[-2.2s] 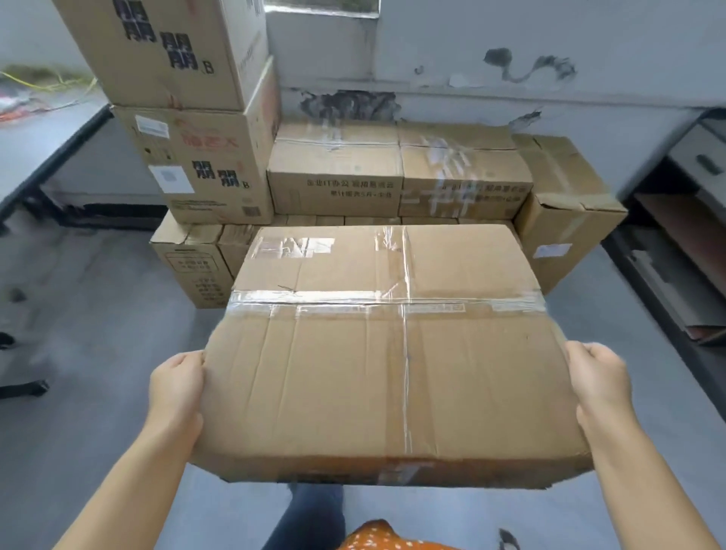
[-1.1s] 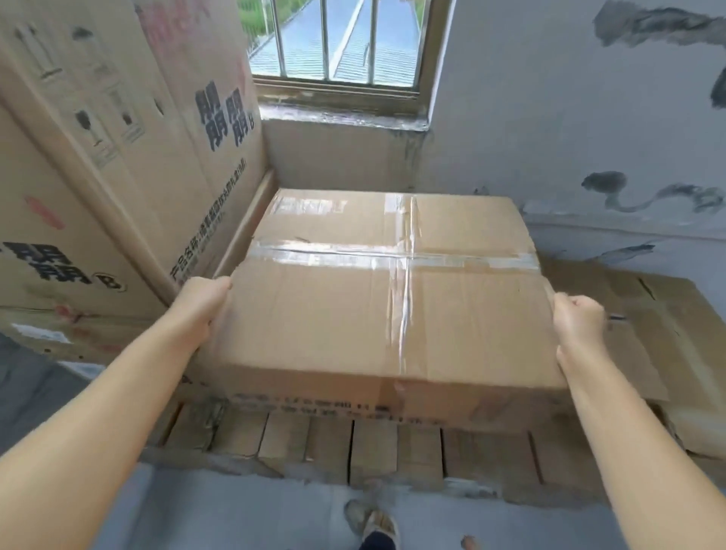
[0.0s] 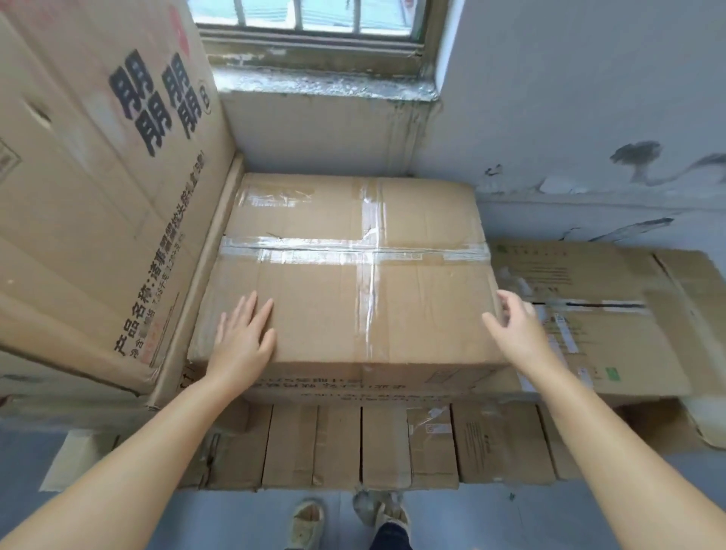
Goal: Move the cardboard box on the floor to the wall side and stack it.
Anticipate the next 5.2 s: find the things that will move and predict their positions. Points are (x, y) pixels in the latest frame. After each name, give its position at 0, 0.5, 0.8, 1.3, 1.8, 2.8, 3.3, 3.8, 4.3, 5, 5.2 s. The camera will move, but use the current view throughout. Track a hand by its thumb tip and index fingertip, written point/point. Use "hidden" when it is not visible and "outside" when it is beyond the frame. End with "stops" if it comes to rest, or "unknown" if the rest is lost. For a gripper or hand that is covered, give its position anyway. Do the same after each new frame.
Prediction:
large cardboard box with crossed clear tape: (354, 278) (330, 302) (330, 302) (330, 302) hidden hidden hidden hidden hidden hidden hidden
left hand: (270, 324)/(267, 294) (310, 375)/(332, 341) (339, 522)/(377, 509) outside unknown
right hand: (484, 309)/(496, 290) outside/(541, 530) outside unknown

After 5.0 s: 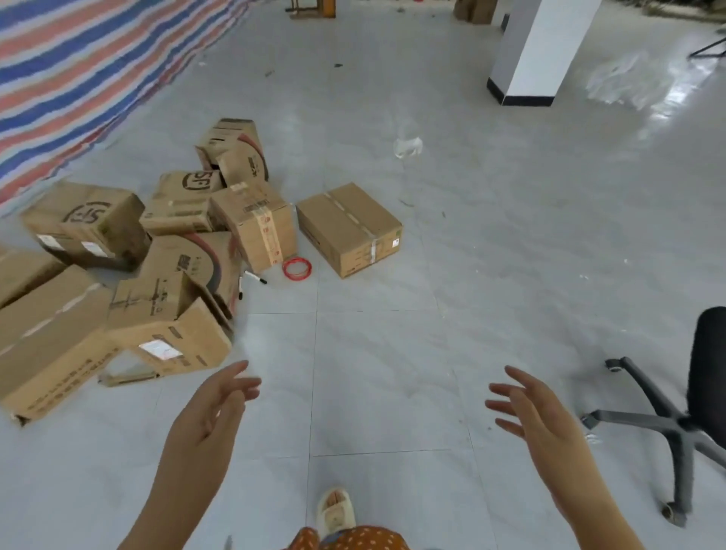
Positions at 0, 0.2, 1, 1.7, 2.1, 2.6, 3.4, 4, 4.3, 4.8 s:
large cardboard box with a single tape strip: (348, 229) (348, 229) (348, 229) (348, 229) (348, 229) (350, 229) (377, 195) (381, 156) (364, 156) (300, 171)
left hand: (234, 390)/(253, 365) (270, 267)/(285, 244) (337, 123)/(343, 109) (324, 109)/(323, 102) (360, 163)/(358, 165) (384, 234)/(386, 239) (391, 215)/(394, 212) (433, 170)/(438, 164) (420, 165)/(424, 157) (373, 167)/(377, 157)
right hand: (514, 389)/(503, 367) (476, 302)/(468, 287) (444, 109)/(439, 102) (375, 78)/(370, 78) (344, 135)/(341, 139) (340, 190)/(338, 190) (357, 156)/(365, 154) (352, 101)/(362, 103) (327, 99)/(339, 98) (243, 107)/(257, 111)

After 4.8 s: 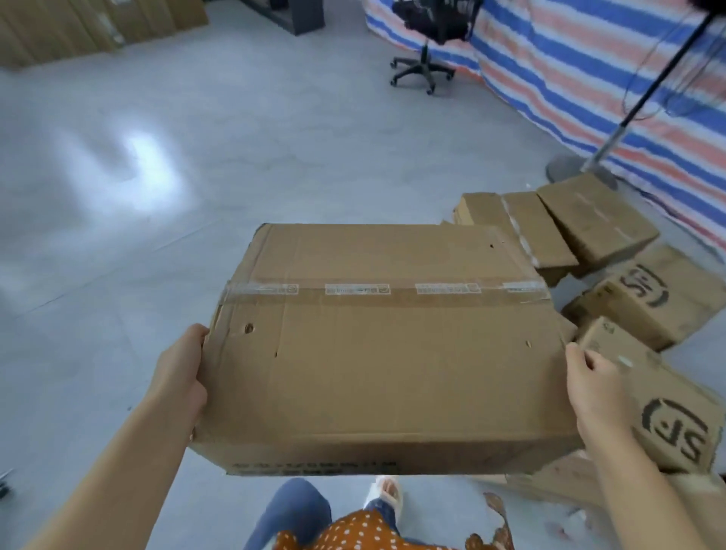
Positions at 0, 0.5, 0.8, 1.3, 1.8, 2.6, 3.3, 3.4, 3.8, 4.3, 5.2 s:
large cardboard box with a single tape strip: (383, 346) (282, 219) (243, 157) (251, 84) (212, 47) outside outside outside outside outside outside
left hand: (210, 336)/(203, 347) (132, 222)/(126, 226) (106, 162)/(111, 154) (147, 94)/(148, 89) (124, 61)/(125, 58) outside outside outside outside outside outside
right hand: (574, 342)/(564, 376) (421, 183)/(420, 207) (370, 130)/(372, 141) (344, 60)/(346, 63) (288, 23)/(290, 20) outside outside outside outside outside outside

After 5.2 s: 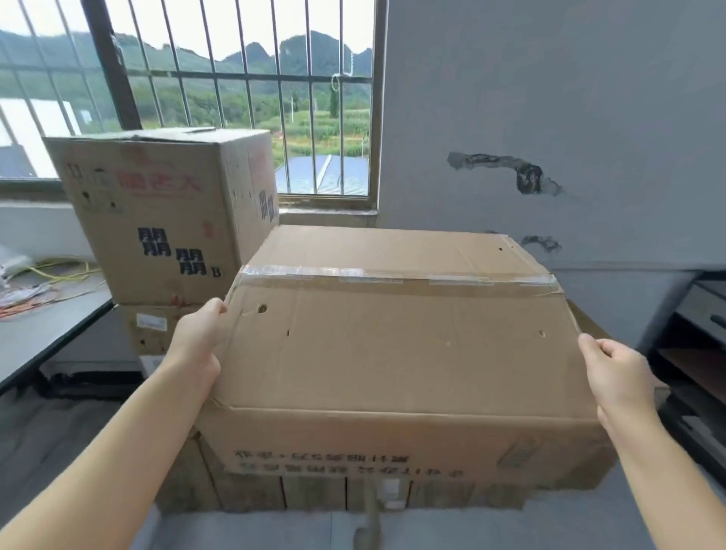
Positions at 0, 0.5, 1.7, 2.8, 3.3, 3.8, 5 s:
large cardboard box with a single tape strip: (403, 352) (366, 216) (341, 231) (333, 234) hidden hidden hidden
left hand: (224, 307)/(232, 314) (260, 208)/(263, 206) (295, 253)/(287, 233) (327, 301)/(341, 290) (348, 389)/(369, 383) unknown
right hand: (584, 337)/(587, 370) (474, 212)/(475, 222) (423, 242)/(424, 248) (417, 397)/(430, 385) outside unknown

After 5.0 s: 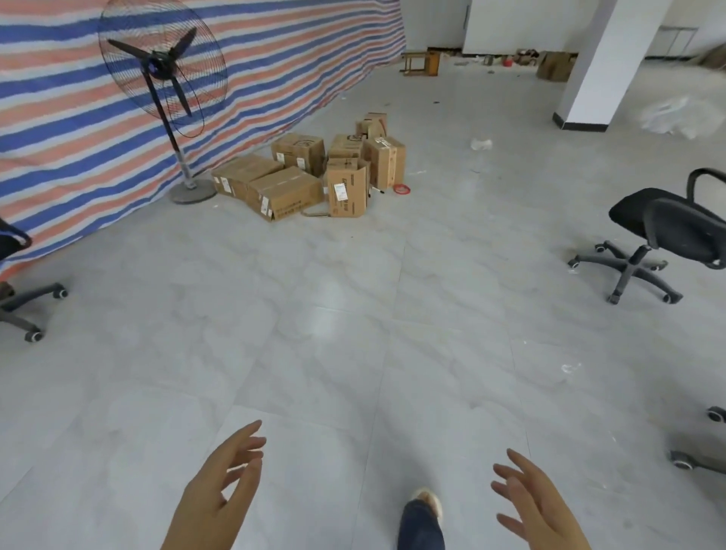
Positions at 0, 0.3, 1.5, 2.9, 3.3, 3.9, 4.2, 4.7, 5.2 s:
small cardboard box with black handling symbols: (346, 188) (346, 188) (346, 188) (346, 188) (346, 188) (345, 184) (336, 168) (320, 133) (299, 114)
left hand: (254, 464)/(269, 426) (339, 311)/(345, 288) (353, 153)/(354, 144) (328, 113)/(328, 114) (328, 154)/(326, 158) (330, 160)/(328, 166) (321, 143)/(319, 148) (313, 109)/(311, 111) (315, 90)/(308, 90)
right hand: (510, 481)/(501, 455) (512, 305)/(505, 292) (435, 153)/(432, 150) (374, 112)/(375, 118) (364, 149)/(370, 156) (351, 159)/(352, 165) (343, 142)/(343, 144) (327, 103)/(324, 107) (307, 82)/(300, 81)

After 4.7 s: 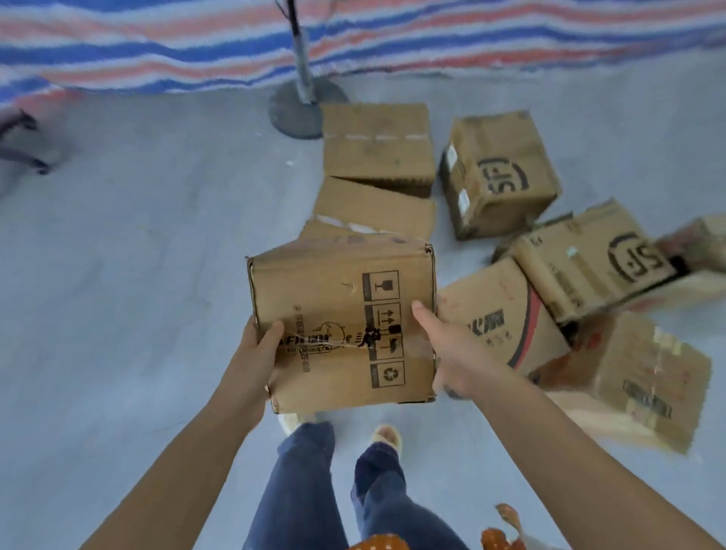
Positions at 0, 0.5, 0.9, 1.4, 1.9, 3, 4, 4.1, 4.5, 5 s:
small cardboard box with black handling symbols: (344, 327) outside outside outside hidden hidden hidden hidden hidden hidden
left hand: (278, 320)/(281, 309) outside unknown
right hand: (416, 300)/(414, 286) outside unknown

